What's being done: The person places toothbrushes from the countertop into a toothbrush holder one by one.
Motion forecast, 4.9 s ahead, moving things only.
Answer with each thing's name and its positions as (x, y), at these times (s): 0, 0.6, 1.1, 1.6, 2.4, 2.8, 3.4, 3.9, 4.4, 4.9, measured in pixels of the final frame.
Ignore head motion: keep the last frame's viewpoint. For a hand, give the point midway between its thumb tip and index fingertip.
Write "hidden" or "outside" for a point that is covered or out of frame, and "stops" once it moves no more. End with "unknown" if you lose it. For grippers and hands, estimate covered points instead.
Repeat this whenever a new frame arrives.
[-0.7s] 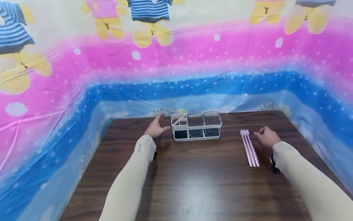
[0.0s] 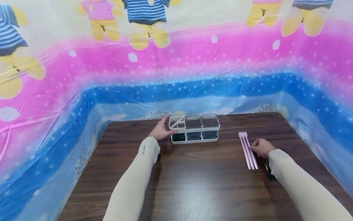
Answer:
pink toothbrush: (251, 150) (251, 151) (235, 123) (204, 109) (183, 121) (182, 125) (180, 127) stops
right hand: (245, 146) (243, 148) (229, 123) (199, 111) (177, 119) (175, 123) (174, 126) (190, 119) (223, 118) (240, 138)

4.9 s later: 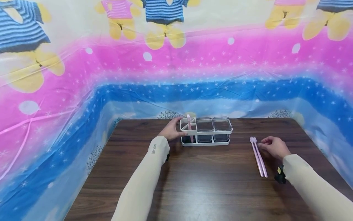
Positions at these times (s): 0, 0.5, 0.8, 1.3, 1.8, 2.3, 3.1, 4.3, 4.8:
pink toothbrush: (260, 157) (260, 157) (263, 157) (263, 155) (256, 133) (225, 111) (201, 109) (193, 127) (193, 129)
right hand: (253, 142) (251, 148) (252, 149) (252, 150) (247, 126) (218, 108) (196, 107) (188, 125) (198, 124)

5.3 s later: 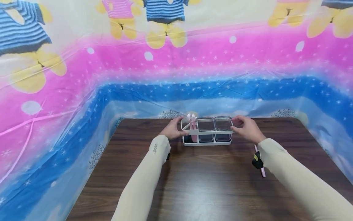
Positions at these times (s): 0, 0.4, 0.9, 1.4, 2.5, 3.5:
pink toothbrush: (259, 157) (259, 157) (259, 157) (261, 157) (246, 120) (201, 109)
right hand: (225, 124) (242, 131) (248, 145) (249, 150) (236, 115) (197, 108)

